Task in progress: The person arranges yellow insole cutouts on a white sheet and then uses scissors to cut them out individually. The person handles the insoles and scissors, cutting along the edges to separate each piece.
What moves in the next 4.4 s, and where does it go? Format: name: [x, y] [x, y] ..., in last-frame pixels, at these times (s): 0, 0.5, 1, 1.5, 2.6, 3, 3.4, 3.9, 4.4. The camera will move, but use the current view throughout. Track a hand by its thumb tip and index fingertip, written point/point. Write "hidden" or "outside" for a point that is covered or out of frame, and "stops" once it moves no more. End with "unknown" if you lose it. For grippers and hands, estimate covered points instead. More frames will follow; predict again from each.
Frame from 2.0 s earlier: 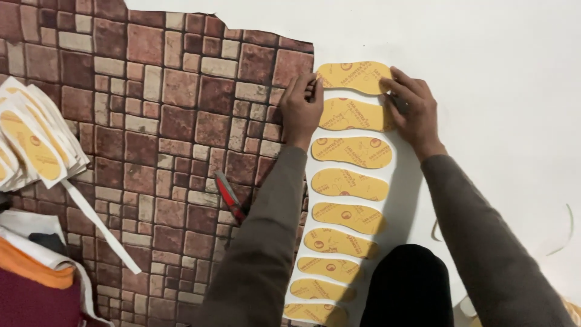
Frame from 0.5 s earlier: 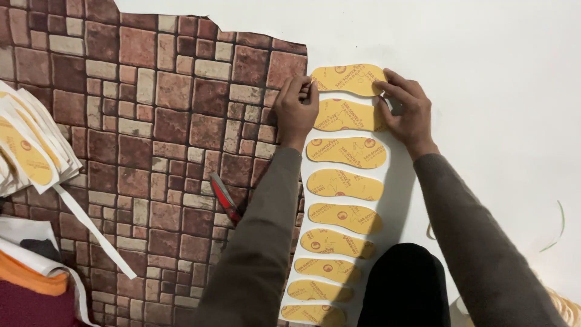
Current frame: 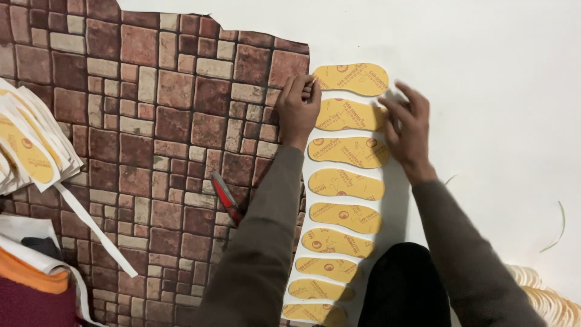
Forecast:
red-handled scissors: [227, 200] [227, 200] [228, 197] [228, 200] [355, 322] outside outside outside outside
left hand: [316, 82]/[313, 81] [282, 108]/[286, 98] [235, 203]/[214, 200] [230, 205]/[216, 200] outside/[356, 322] [327, 323]/[340, 316] outside/[341, 316] [321, 322]/[339, 314] outside/[342, 322]
right hand: [389, 113]/[381, 99] [392, 152]/[393, 140] [389, 154]/[390, 143] [389, 149]/[396, 138] outside outside outside outside outside

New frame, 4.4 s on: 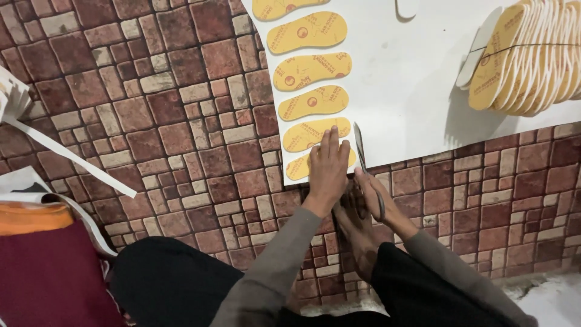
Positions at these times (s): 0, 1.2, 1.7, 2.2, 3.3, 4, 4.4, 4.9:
red-handled scissors: [365, 167] [365, 120] [367, 117] [369, 104] [371, 72] [367, 57] [365, 43] [359, 21]
left hand: [336, 169]/[344, 145] [338, 170]/[348, 143] [337, 169]/[348, 140] [338, 172]/[350, 140] [334, 171]/[347, 146] [291, 44]/[275, 15] stops
right hand: [353, 166]/[348, 190] [336, 107]/[332, 115] [342, 89]/[326, 103] [351, 89]/[328, 107] [362, 67]/[364, 94] [358, 56]/[362, 82] [356, 43]/[364, 70] [348, 21]/[362, 52]

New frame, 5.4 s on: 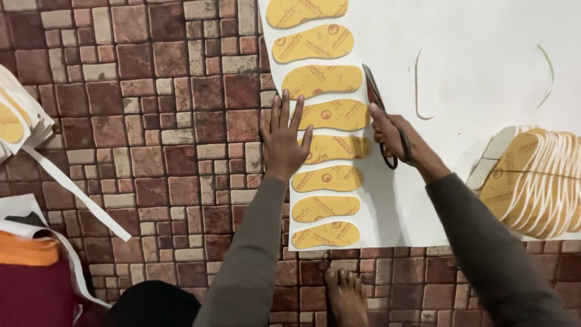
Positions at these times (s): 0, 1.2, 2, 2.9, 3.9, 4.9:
red-handled scissors: [379, 111] [370, 67] [363, 31] [364, 4] outside outside
left hand: [312, 127]/[303, 97] [310, 63]/[298, 30] stops
right hand: [370, 104]/[376, 135] [360, 64]/[365, 95] [354, 25]/[359, 61] outside/[369, 35] outside/[359, 22] outside

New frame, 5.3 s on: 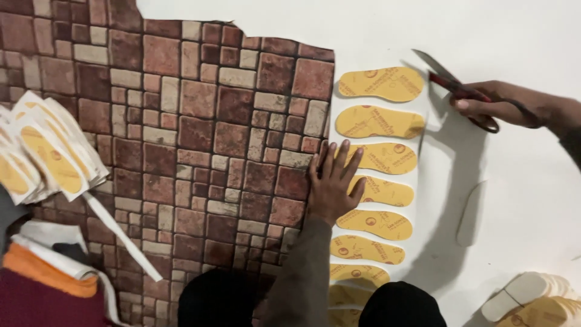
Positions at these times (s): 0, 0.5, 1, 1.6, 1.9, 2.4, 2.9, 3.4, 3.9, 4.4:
red-handled scissors: [458, 89] [460, 77] [442, 61] [420, 59] [403, 57] [397, 59] [364, 92] [374, 235] [347, 240] [287, 231]
white strip with a row of yellow insoles: [372, 223] [372, 223] [372, 223] [372, 223] [372, 223] [372, 223] [372, 223] [372, 223] [365, 224] [315, 201]
yellow insole on white backing piece: [345, 319] [345, 319] [345, 319] [345, 319] [345, 319] [345, 319] [345, 319] [345, 319] outside [239, 287]
left hand: [365, 178]/[361, 149] [365, 178]/[360, 150] [365, 177]/[359, 149] [365, 178]/[359, 150] [365, 177]/[358, 149] [364, 178]/[358, 150] [365, 178]/[357, 157] [353, 162]/[354, 145] [283, 275]/[281, 271] [250, 273]/[248, 274]
right hand: [457, 107]/[452, 116] [452, 105]/[479, 100] [448, 91]/[443, 64] [426, 80]/[423, 64] [409, 84]/[424, 65] [386, 82]/[405, 70] [360, 104]/[368, 97] [370, 258]/[377, 240] [354, 261]/[362, 251] [290, 248]/[296, 241]

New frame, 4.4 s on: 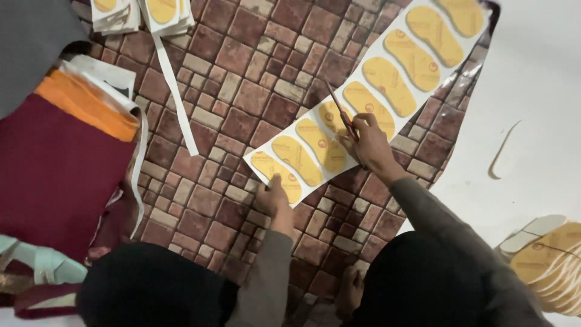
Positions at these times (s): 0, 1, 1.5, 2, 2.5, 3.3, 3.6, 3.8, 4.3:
red-handled scissors: [346, 121] [483, 68] [529, 44] [504, 135] [368, 139] [372, 136] [374, 132] [377, 136] [387, 130]
white strip with a row of yellow insoles: [372, 107] [350, 100] [359, 95] [476, 85] [476, 84] stops
yellow insole cutout: hidden [471, 49] [502, 31] outside hidden hidden hidden hidden hidden
yellow insole on white backing piece: [275, 177] [236, 93] [241, 79] [360, 83] [361, 81] stops
left hand: [285, 171]/[279, 178] [237, 93]/[228, 88] [242, 83]/[242, 75] [359, 83]/[358, 84] [362, 85]/[355, 89] stops
right hand: [343, 140]/[351, 134] [471, 75]/[472, 75] [494, 76]/[516, 71] [296, 197]/[299, 184] [364, 140]/[348, 147] [363, 137]/[351, 149] [367, 134]/[360, 157] [374, 139]/[367, 160] [381, 128]/[383, 152]

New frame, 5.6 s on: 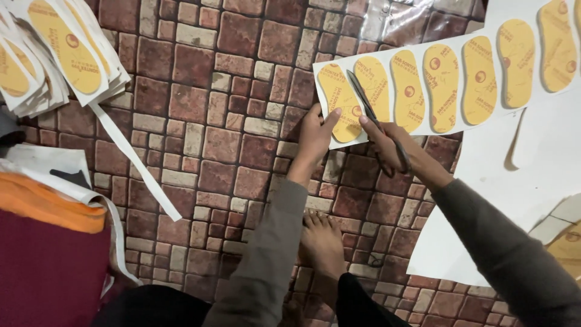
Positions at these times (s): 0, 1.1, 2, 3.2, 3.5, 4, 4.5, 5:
red-handled scissors: [372, 118] [394, 119] [362, 207] [368, 163] [367, 157] [367, 141] [371, 130] [370, 117]
white strip with a row of yellow insoles: [478, 80] [481, 85] [442, 92] stops
yellow insole on white backing piece: [340, 103] [281, 104] stops
left hand: [340, 108]/[337, 106] [383, 123]/[366, 120] [343, 115]/[329, 112] [338, 114]/[329, 111] [335, 116]/[325, 111] [339, 113]/[330, 111] [341, 113]/[335, 113] [342, 113]/[337, 115]
right hand: [362, 117]/[374, 144] [376, 135]/[390, 132] [347, 214]/[344, 210] [357, 165]/[359, 194] [356, 159]/[357, 188] [358, 136]/[361, 161] [354, 118]/[359, 150] [363, 113]/[373, 140]

